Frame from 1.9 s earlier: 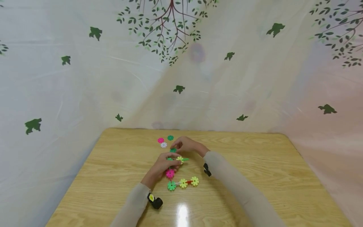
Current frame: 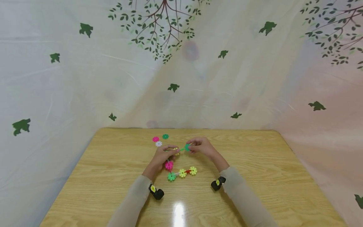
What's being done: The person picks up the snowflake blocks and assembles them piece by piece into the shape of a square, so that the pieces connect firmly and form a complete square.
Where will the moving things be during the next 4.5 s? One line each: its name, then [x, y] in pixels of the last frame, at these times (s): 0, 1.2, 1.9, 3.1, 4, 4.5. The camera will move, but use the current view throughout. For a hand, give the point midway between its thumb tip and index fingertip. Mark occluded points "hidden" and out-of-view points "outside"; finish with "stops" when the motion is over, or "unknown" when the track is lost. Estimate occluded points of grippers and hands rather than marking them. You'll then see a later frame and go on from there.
multicolored snowflake block assembly: [169, 165] [168, 166] [169, 167] [176, 174] stops
green snowflake block: [187, 148] [185, 149] [184, 149] [171, 149] stops
left hand: [179, 149] [179, 150] [180, 151] [172, 152] stops
right hand: [188, 145] [187, 147] [185, 146] [172, 139] [165, 137] [169, 139]

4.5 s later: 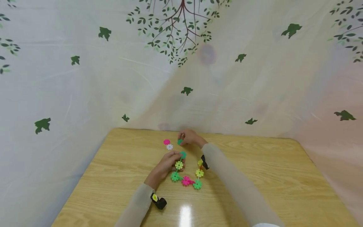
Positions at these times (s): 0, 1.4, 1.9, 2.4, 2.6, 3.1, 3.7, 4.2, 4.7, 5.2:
green snowflake block: [180, 141] [190, 155] [188, 156] [187, 156] stops
right hand: [180, 143] [192, 155] [190, 156] [189, 157] [188, 157] [188, 157] [187, 156] [185, 156] [184, 149] [175, 142]

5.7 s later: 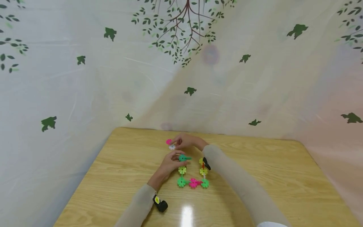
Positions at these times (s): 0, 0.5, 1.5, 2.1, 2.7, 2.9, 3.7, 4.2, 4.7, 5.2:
white snowflake block: [172, 148] [179, 149] [193, 149] [191, 152] [190, 154] [190, 155] [191, 156] stops
right hand: [174, 147] [180, 149] [194, 148] [192, 150] [192, 152] [192, 153] [191, 154] [191, 155] [191, 154] [187, 145]

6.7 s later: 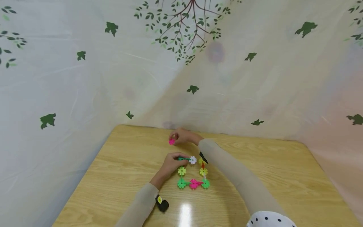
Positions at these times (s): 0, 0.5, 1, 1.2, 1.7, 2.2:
pink snowflake block: [172, 141] [182, 144] [193, 150] [197, 152] [201, 156] [201, 158]
right hand: [172, 142] [183, 145] [194, 150] [197, 151] [202, 157] [201, 158]

